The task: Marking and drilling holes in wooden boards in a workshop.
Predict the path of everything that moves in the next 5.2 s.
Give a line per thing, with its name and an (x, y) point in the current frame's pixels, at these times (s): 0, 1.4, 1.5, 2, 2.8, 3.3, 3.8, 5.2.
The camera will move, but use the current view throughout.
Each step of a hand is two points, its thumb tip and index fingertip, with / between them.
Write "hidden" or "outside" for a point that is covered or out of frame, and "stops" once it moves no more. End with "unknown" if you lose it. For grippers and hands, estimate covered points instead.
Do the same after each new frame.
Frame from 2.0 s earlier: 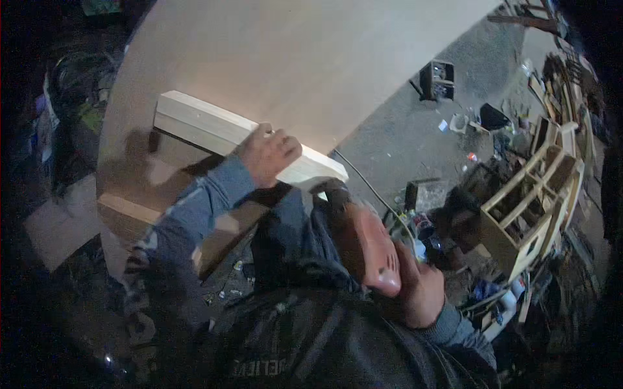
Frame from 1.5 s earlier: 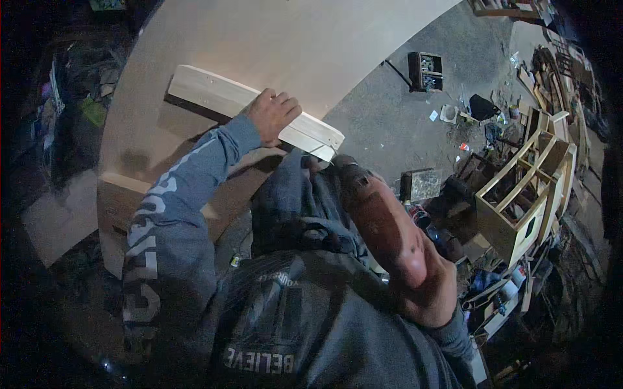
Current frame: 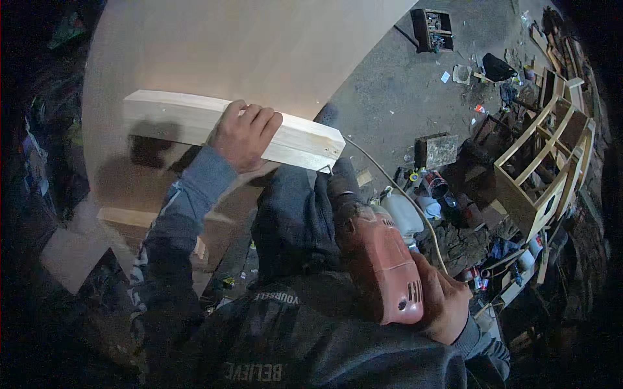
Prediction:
red corded electric drill: (376, 251) (392, 260) (392, 258) (395, 256) (386, 253) (376, 229) (381, 230) (399, 242)
pair of pale curved wooden boards: (234, 129) (233, 116) (233, 116) (234, 118) (235, 125) (235, 120) (235, 108) (248, 142)
left hand: (266, 140)/(275, 114) (267, 140)/(282, 103) (267, 141)/(282, 103) (265, 141)/(282, 103) (267, 149)/(279, 111) (272, 140)/(277, 115) (272, 141)/(283, 102) (289, 167)/(288, 113)
right hand: (400, 298)/(415, 252) (406, 317)/(424, 272) (403, 314)/(424, 265) (408, 314)/(426, 264) (400, 304)/(420, 254) (393, 278)/(407, 228) (403, 289)/(413, 249) (404, 301)/(424, 257)

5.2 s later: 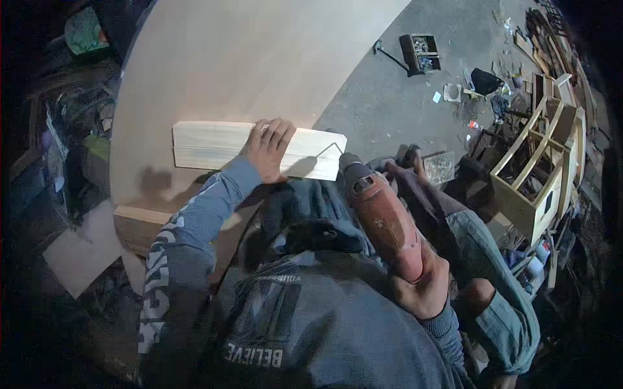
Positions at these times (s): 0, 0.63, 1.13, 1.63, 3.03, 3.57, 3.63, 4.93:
red corded electric drill: (384, 216) (387, 219) (398, 206) (385, 214) (388, 210) (385, 212) (388, 210) (427, 230)
pair of pale curved wooden boards: (258, 150) (258, 151) (258, 152) (258, 155) (259, 149) (258, 150) (258, 151) (260, 107)
left hand: (293, 174)/(291, 125) (288, 176)/(289, 128) (286, 179)/(288, 131) (285, 173)/(290, 134) (289, 172)/(292, 127) (285, 172)/(290, 128) (285, 172)/(290, 129) (298, 131)/(289, 78)
right hand: (395, 273)/(408, 228) (394, 280)/(407, 235) (408, 260)/(417, 224) (396, 268)/(412, 220) (406, 268)/(414, 221) (398, 262)/(410, 223) (398, 263)/(410, 224) (439, 276)/(446, 242)

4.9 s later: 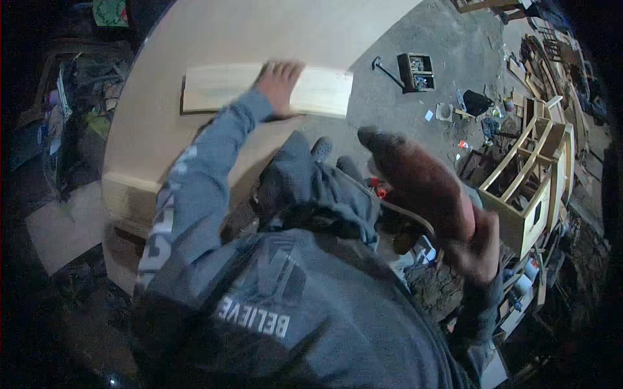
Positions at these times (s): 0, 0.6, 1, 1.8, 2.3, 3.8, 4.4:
red corded electric drill: (423, 185) (414, 118) (414, 113) (409, 114) (400, 113) (415, 129) (410, 117)
pair of pale curved wooden boards: (267, 89) (272, 70) (272, 71) (276, 76) (274, 76) (277, 69) (278, 69)
left hand: (298, 117)/(297, 67) (310, 92)/(309, 43) (310, 92)/(308, 44) (311, 100)/(308, 50) (313, 101)/(310, 52) (315, 95)/(314, 43) (314, 96)/(312, 45)
right hand: (441, 233)/(444, 197) (430, 154)/(432, 144) (431, 148)/(434, 140) (436, 147)/(433, 122) (423, 148)/(423, 114) (441, 170)/(439, 126) (437, 157)/(433, 117)

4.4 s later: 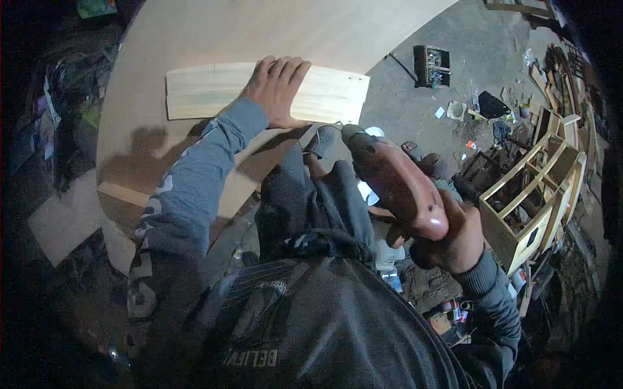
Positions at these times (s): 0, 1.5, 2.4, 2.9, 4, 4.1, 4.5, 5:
red corded electric drill: (399, 185) (461, 46) (467, 75) (495, 80) (289, 35) (307, 24) (328, 18) (314, 19)
pair of pale curved wooden boards: (267, 92) (180, 97) (246, 73) outside outside stops
pale curved wooden board: hidden hidden hidden hidden (153, 197) (153, 197) (156, 197) (155, 162)
pale curved wooden board: hidden hidden hidden hidden (153, 185) (153, 185) (158, 186) (157, 144)
left hand: (306, 122)/(306, 63) (197, 91)/(167, 90) (254, 65)/(226, 66) outside (185, 180)/(170, 195) (182, 178)/(167, 195) (182, 181)/(171, 198) (198, 146)/(172, 166)
right hand: (415, 235)/(424, 190) (467, 106)/(444, 91) (466, 100)/(461, 93) (491, 108)/(482, 100) (327, 39)/(312, 32) (341, 33)/(321, 27) (361, 33)/(334, 28) (363, 32)/(328, 31)

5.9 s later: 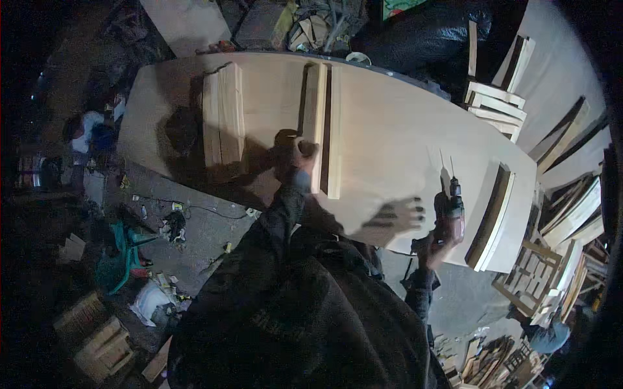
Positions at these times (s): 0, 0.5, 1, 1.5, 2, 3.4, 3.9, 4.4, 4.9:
red corded electric drill: (454, 216) (453, 222) (453, 222) (453, 222) (453, 222) (455, 219) (443, 230) (437, 243) (385, 326)
pale curved wooden board: (313, 124) (298, 129) (314, 124) (365, 142) (363, 147) (354, 164) (354, 165) (339, 159) (351, 178)
pale curved wooden board: (335, 131) (348, 125) (334, 129) (361, 161) (355, 165) (347, 179) (352, 174) (334, 167) (346, 184)
left hand: (314, 147)/(301, 139) (282, 149)/(279, 142) (306, 152)/(294, 138) (354, 169)/(354, 121) (338, 175)/(356, 130) (317, 144)/(315, 115) (350, 186)/(376, 168) (389, 204)/(402, 200) (336, 183)/(351, 157)
right hand: (430, 234)/(449, 229) (342, 172)/(356, 155) (326, 181)/(333, 163) (297, 207)/(300, 193) (401, 203)/(415, 201) (440, 208)/(457, 218) (435, 245)/(431, 234) (427, 255)/(428, 241) (360, 344)/(359, 327)

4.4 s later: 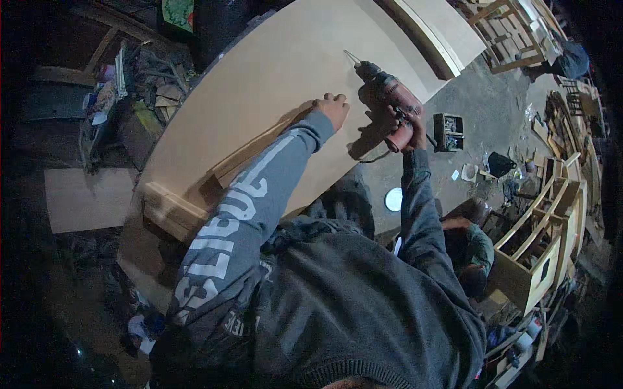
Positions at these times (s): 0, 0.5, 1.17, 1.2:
red corded electric drill: (397, 99) (443, 204) (395, 248) (396, 247)
pale curved wooden board: (271, 144) (293, 142) (316, 172) (316, 173)
pale curved wooden board: (275, 152) (296, 150) (311, 184) (312, 185)
left hand: (336, 122)/(341, 108) (287, 160)/(273, 133) (306, 192)/(318, 161) (307, 192)/(319, 161)
right hand: (409, 116)/(398, 106) (447, 237)/(431, 225) (402, 294)/(421, 249) (402, 294)/(422, 249)

